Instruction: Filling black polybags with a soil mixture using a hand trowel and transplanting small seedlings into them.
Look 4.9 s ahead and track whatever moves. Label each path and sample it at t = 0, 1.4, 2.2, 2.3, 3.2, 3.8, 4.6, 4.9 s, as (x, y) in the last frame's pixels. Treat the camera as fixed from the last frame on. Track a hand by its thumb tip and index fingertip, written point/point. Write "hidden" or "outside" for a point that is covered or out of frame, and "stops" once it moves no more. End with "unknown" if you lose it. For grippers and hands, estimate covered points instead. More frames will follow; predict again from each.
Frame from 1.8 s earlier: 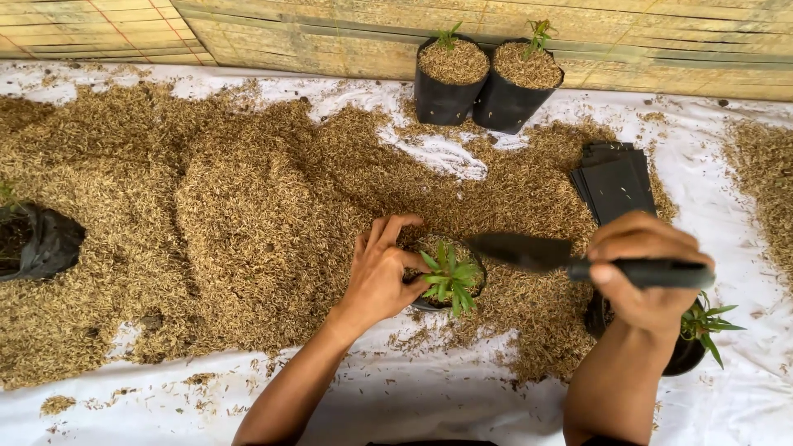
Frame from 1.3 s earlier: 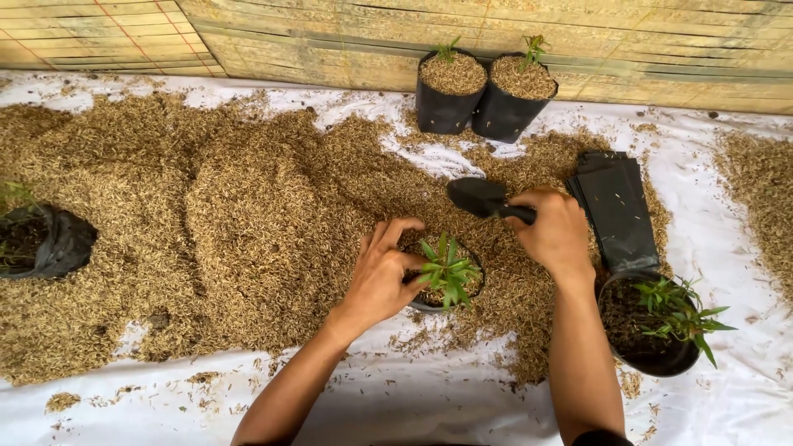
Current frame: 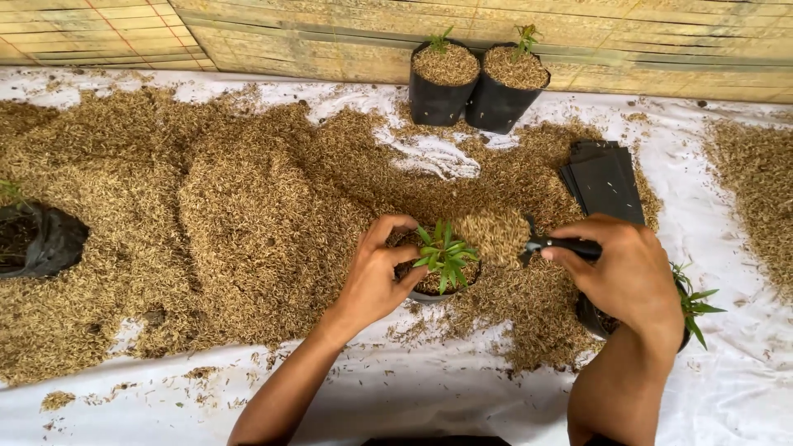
black hand trowel: (535, 245) (542, 264) (535, 266) (523, 254) (464, 211) (464, 229) (433, 234) (439, 212)
left hand: (427, 270)/(423, 264) (423, 261)/(423, 254) (436, 272)/(427, 247) (434, 274)/(431, 258) (368, 245)/(424, 211) (368, 246)/(433, 219) (381, 253)/(425, 247) (384, 253)/(437, 229)
right hand: (545, 254)/(550, 233) (558, 265)/(561, 259) (543, 285)/(572, 255) (535, 267)/(560, 240) (492, 181)/(463, 219) (486, 200)/(462, 240) (438, 202)/(425, 248) (448, 180)/(436, 222)

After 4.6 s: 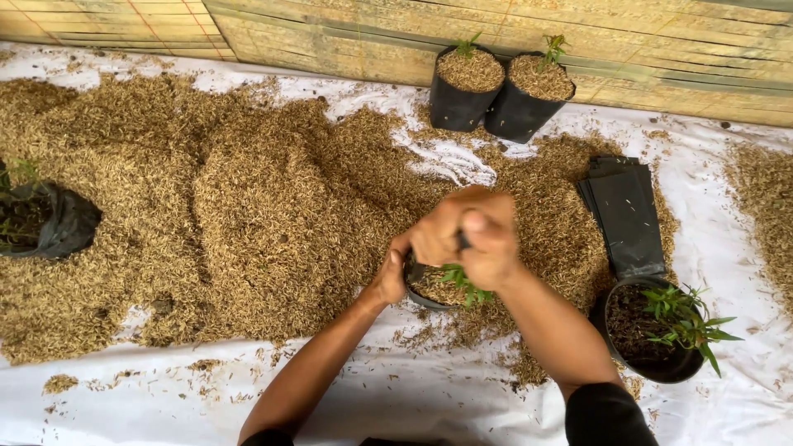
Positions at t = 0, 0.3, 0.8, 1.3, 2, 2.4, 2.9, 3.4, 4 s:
black hand trowel: (458, 243) (464, 221) (491, 225) (498, 237) (511, 259) (510, 269) (498, 278) (485, 292) (517, 280)
left hand: (395, 255)/(439, 252) (398, 256)/(452, 234) (421, 296)/(453, 225) (448, 264)/(452, 223) (438, 256)/(439, 252) (437, 255)/(440, 254) (434, 279)/(439, 223) (455, 313)/(426, 226) (392, 278)/(434, 225)
right hand: (467, 211)/(448, 256) (477, 188)/(460, 230) (551, 179)/(511, 214) (559, 191)/(528, 232) (602, 265)/(589, 273) (598, 288)/(569, 323) (578, 298)/(543, 334) (556, 315)/(520, 333) (608, 286)/(589, 323)

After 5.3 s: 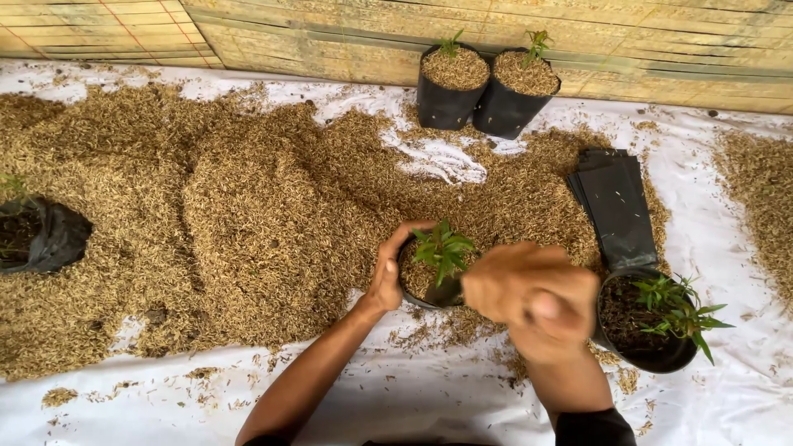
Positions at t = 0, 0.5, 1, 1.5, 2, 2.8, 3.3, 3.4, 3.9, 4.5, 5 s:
black hand trowel: (461, 289) (435, 280) (445, 282) (479, 274) (472, 248) (444, 256) (425, 262) (421, 263) (444, 247) (470, 228) (484, 234)
left hand: (380, 260)/(433, 222) (385, 265)/(439, 227) (381, 259)/(433, 227) (386, 277)/(436, 259) (384, 275)/(423, 271) (372, 267)/(410, 232) (383, 263)/(432, 234) (375, 260)/(430, 232) (383, 263)/(427, 236) (453, 281)/(442, 224) (431, 257)/(435, 238)
right hand: (538, 295)/(521, 333) (520, 281)/(490, 316) (529, 288)/(498, 322) (555, 275)/(535, 314) (533, 232)/(516, 270) (472, 208)/(472, 246) (450, 237)/(454, 272) (471, 236)/(467, 274) (459, 216)/(456, 257) (526, 190)/(511, 231) (552, 201)/(537, 237)

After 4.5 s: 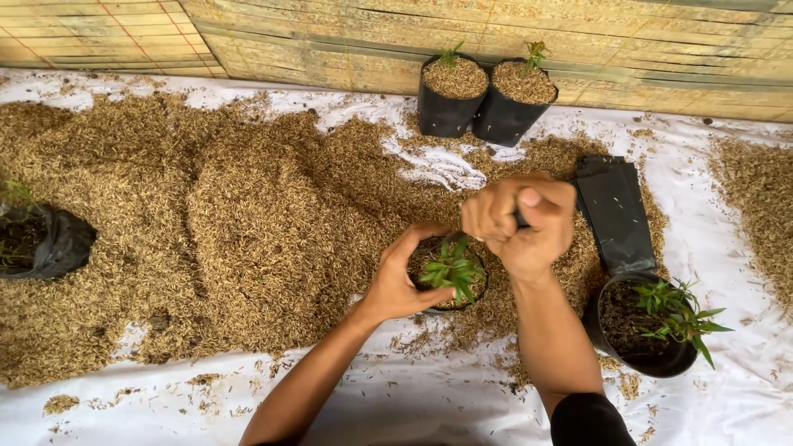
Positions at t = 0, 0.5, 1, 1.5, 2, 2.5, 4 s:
black hand trowel: (473, 233) (487, 239) (488, 260) (477, 266) (463, 281) (447, 287) (503, 275)
left hand: (455, 286)/(445, 229) (434, 262)/(438, 244) (442, 257)/(440, 251) (436, 262)/(438, 253) (392, 266)/(430, 226) (390, 274)/(431, 235) (390, 284)/(427, 233)
right hand: (528, 196)/(513, 236) (553, 207)/(538, 242) (563, 249)/(537, 284) (548, 272)/(515, 310) (535, 288)/(502, 320) (515, 283)/(491, 322) (591, 285)/(574, 318)

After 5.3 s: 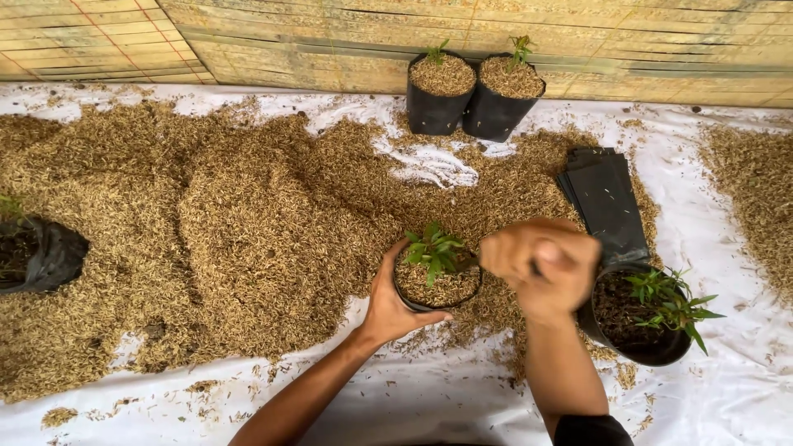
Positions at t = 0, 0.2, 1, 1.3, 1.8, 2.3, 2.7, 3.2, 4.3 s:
black hand trowel: (478, 260) (507, 280) (512, 233) (506, 239) (502, 229) (496, 219) (488, 201) (450, 198) (522, 223)
left hand: (451, 317)/(409, 237) (450, 316)/(407, 236) (450, 314)/(408, 235) (450, 315)/(408, 237) (451, 315)/(409, 235) (449, 320)/(408, 233) (452, 332)/(433, 265) (446, 331)/(400, 257) (441, 317)/(407, 240)
right hand: (545, 249)/(525, 284) (604, 281)/(576, 322) (586, 174)/(578, 177) (554, 170)/(547, 177) (550, 157)/(548, 163) (537, 144)/(533, 148) (537, 126)/(529, 130) (485, 123)/(480, 130) (566, 150)/(557, 156)

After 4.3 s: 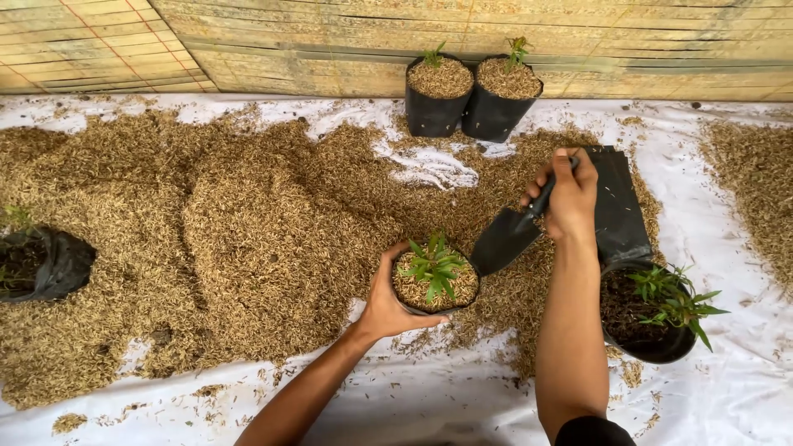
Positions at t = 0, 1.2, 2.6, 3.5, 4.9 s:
black hand trowel: (523, 223) (483, 282) (485, 276) stops
filled black polybag with seedling: (435, 279) (408, 224) (369, 86) (379, 93) (379, 93)
empty black polybag: hidden hidden hidden (610, 189) (401, 222)
left hand: (443, 319)/(408, 242) (438, 260)/(365, 204) (395, 107)/(327, 72) (399, 144)/(355, 101) (417, 236)/(394, 199)
right hand: (563, 150)/(555, 157) (474, 237)/(465, 223) (468, 267)/(459, 258) (597, 202)/(593, 186) (520, 249)/(484, 238)

